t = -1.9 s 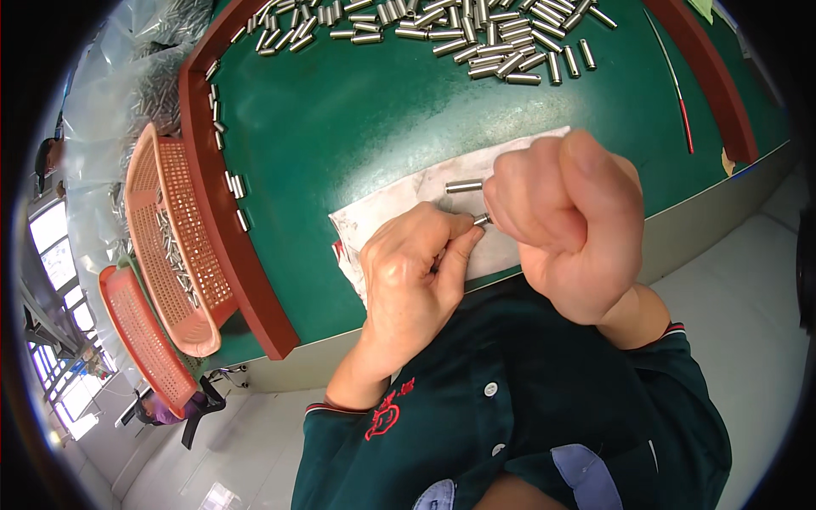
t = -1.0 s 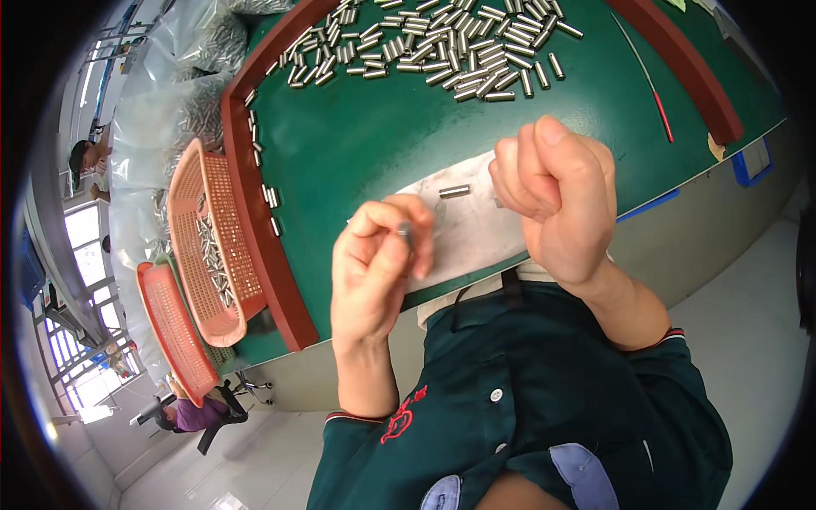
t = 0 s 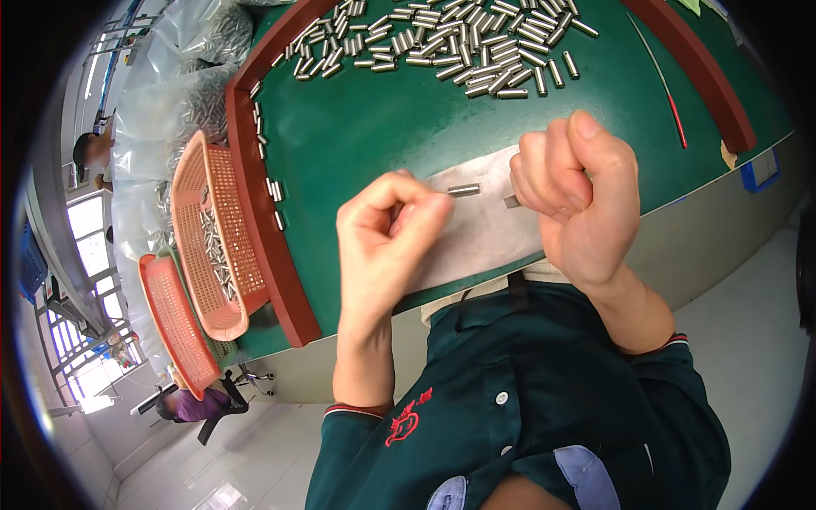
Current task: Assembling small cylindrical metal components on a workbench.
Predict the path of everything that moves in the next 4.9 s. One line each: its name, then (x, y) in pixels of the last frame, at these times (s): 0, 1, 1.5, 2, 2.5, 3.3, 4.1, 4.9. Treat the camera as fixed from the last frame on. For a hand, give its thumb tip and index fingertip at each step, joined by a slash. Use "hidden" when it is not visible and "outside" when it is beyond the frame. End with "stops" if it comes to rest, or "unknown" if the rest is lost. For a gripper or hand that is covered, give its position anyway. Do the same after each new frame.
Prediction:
flat metal hand tool: (495, 201) (462, 198) (452, 199) (441, 200) (443, 198) (445, 196) (476, 191) (473, 187)
small metal cylinder: (464, 190) (450, 212) (454, 213) (453, 212) (454, 212) (453, 206) hidden hidden
left hand: (442, 203)/(432, 215) (442, 226)/(432, 222) (446, 224)/(436, 222) (446, 225)/(436, 224) (446, 224)/(435, 225) (447, 218)/(435, 219) (376, 80)/(366, 93) (447, 237)/(442, 205)

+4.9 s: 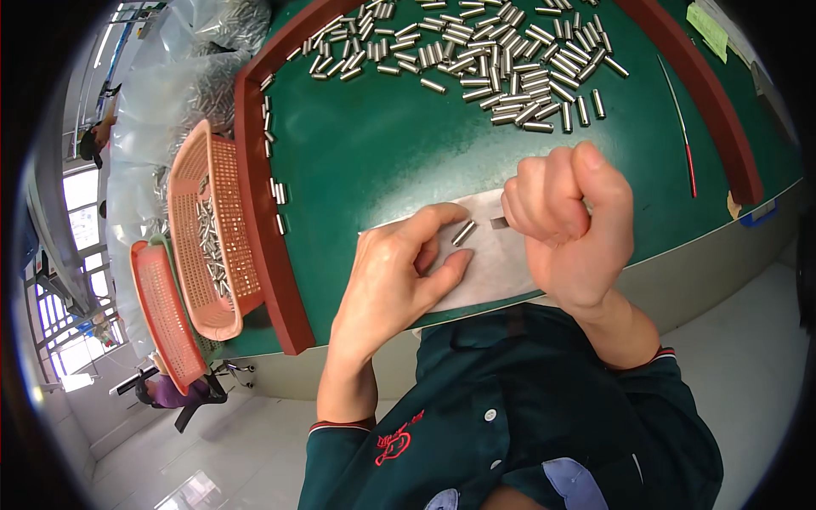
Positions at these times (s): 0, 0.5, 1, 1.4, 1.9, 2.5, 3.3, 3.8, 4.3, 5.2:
flat metal hand tool: (500, 223) (482, 219) (471, 216) (460, 213) (479, 220) (516, 230) hidden hidden (518, 231) (510, 228)
bunch of metal cylinders: (529, 89) (529, 89) (529, 89) (529, 89) (529, 89) (529, 89) (545, 65) (472, 101) (476, 146) (459, 154)
left hand: (457, 261)/(456, 228) (459, 236)/(450, 233) (459, 237)/(450, 237) (460, 241)/(454, 242) (462, 234)/(453, 235) (177, 273)/(175, 273) (619, 113)/(620, 47) (533, 116)/(533, 55) (457, 154)/(465, 105) (404, 212)/(399, 205)
right hand: (582, 143)/(576, 225) (555, 119)/(563, 203) unknown

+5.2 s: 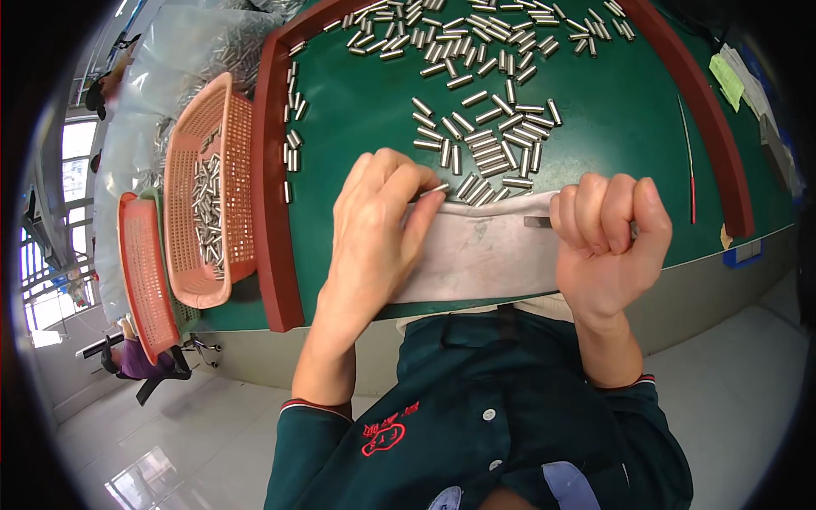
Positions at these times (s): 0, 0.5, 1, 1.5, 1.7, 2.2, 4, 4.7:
flat metal hand tool: (537, 222) (500, 226) (496, 224) (481, 215) (489, 221) (504, 232) hidden hidden
small metal cylinder: (435, 191) (483, 235) (482, 234) (482, 238) (479, 239) (411, 223) hidden hidden
left hand: (424, 195)/(423, 187) (466, 245)/(466, 234) (467, 244)/(466, 232) (469, 250)/(467, 235) (470, 249)/(467, 235) (398, 218)/(412, 205) (465, 252)/(468, 238) (466, 251)/(468, 240)
right hand: (643, 181)/(616, 247) (594, 151)/(582, 229) (590, 150)/(577, 231) (567, 165)/(555, 252) (512, 193)/(498, 247) (583, 171)/(573, 243) unknown

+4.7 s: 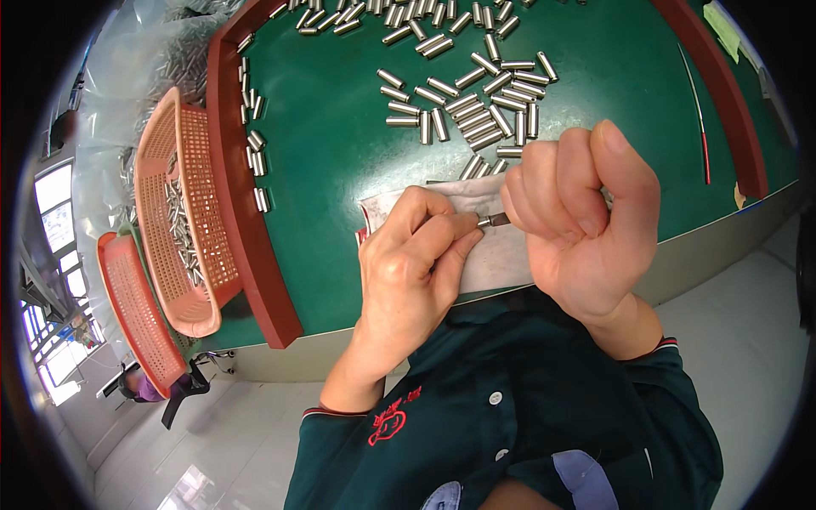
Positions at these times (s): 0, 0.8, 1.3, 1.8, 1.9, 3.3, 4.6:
small metal cylinder: (482, 223) (483, 221) (403, 247) hidden hidden hidden hidden
small metal cylinder: (425, 127) (425, 127) (425, 127) (425, 127) (427, 121) (490, 216) (398, 220)
left hand: (464, 235)/(465, 222) (466, 229)/(464, 226) (382, 249)/(396, 215) (419, 143)/(397, 142) (414, 143)/(398, 142) (475, 228)/(461, 227) (382, 198)/(394, 192)

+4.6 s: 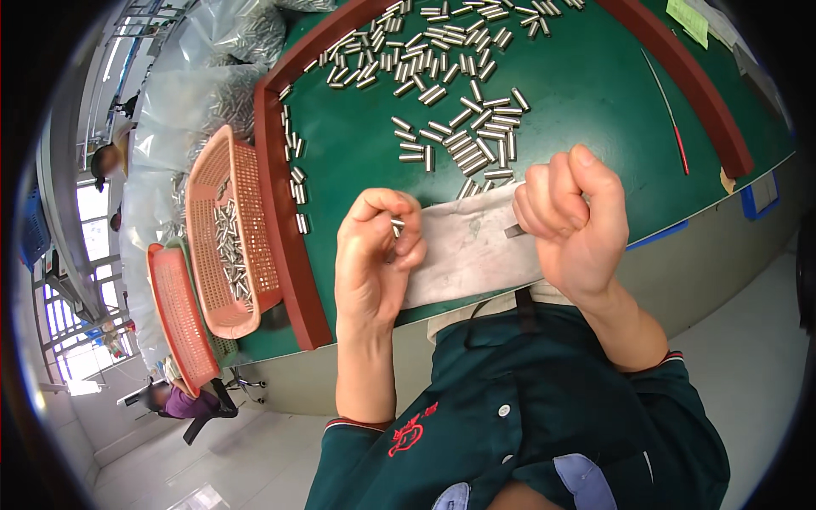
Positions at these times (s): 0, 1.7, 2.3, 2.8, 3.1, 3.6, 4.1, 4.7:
flat metal hand tool: (514, 231) (486, 217) (477, 212) (476, 214) (476, 214) (476, 214) (480, 212) (484, 210)
small metal cylinder: (428, 158) (479, 236) stops
left hand: (389, 214)/(399, 210) (470, 248)/(462, 248) (472, 255)/(464, 250) unknown
right hand: (572, 148)/(582, 219) (543, 127)/(555, 205) (541, 128)/(553, 210) (547, 121)/(556, 206) unknown

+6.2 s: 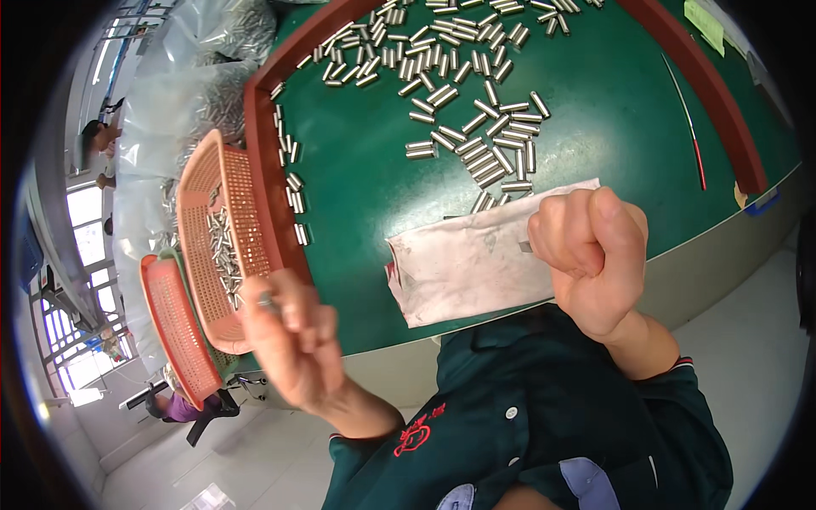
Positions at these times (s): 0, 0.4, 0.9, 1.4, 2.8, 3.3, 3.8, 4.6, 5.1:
small metal cylinder: (421, 154) (421, 154) (423, 154) (430, 162) (502, 250) (502, 250) (499, 249) hidden hidden
small metal cylinder: (420, 145) (420, 145) (424, 146) hidden (483, 233) (483, 233) (483, 233) (483, 233) (499, 244)
left hand: (246, 314)/(263, 294) (213, 270)/(186, 260) (413, 166)/(409, 145) (409, 174)/(409, 162) (484, 263)/(484, 252) (486, 263)/(483, 253) (486, 264)/(485, 253) (450, 258)/(449, 255) (487, 253)/(481, 249)
right hand: (594, 200)/(590, 262) (592, 186)/(589, 254) (595, 187)/(596, 251) (596, 162)/(599, 242) (594, 157)/(592, 237) (590, 157)/(588, 238) (587, 154)/(588, 242) (595, 165)/(593, 237) (595, 141)/(594, 228)

